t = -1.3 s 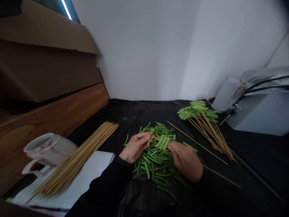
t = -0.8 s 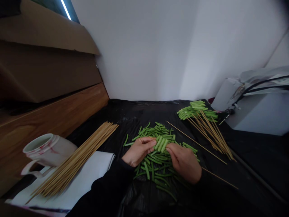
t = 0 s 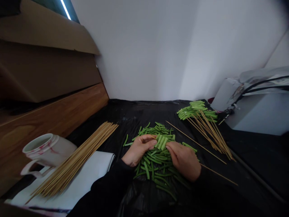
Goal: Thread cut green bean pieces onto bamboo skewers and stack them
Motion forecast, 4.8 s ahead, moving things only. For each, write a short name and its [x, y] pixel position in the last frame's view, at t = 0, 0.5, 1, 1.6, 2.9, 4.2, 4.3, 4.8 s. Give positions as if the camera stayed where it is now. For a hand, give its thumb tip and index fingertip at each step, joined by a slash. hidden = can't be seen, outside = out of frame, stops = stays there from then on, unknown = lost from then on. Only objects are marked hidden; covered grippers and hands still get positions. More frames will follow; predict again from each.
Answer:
bamboo skewer with green bean pieces: [163, 143] [169, 138] [168, 138] [167, 139] [165, 142] stops
cut green bean piece: [158, 141] [163, 134] [162, 135] [161, 136] [158, 139] stops
left hand: [158, 142]/[158, 138] [152, 138]/[155, 135] [153, 144]/[154, 140] [152, 137]/[152, 134] [148, 133]/[150, 131] [150, 135]/[151, 133] [151, 135]/[152, 134] [153, 137]/[153, 136]
right hand: [169, 147]/[166, 149] [174, 142]/[172, 145] [173, 143]/[171, 146] [172, 144]/[168, 145] [171, 146]/[167, 147] [171, 147]/[167, 149] stops

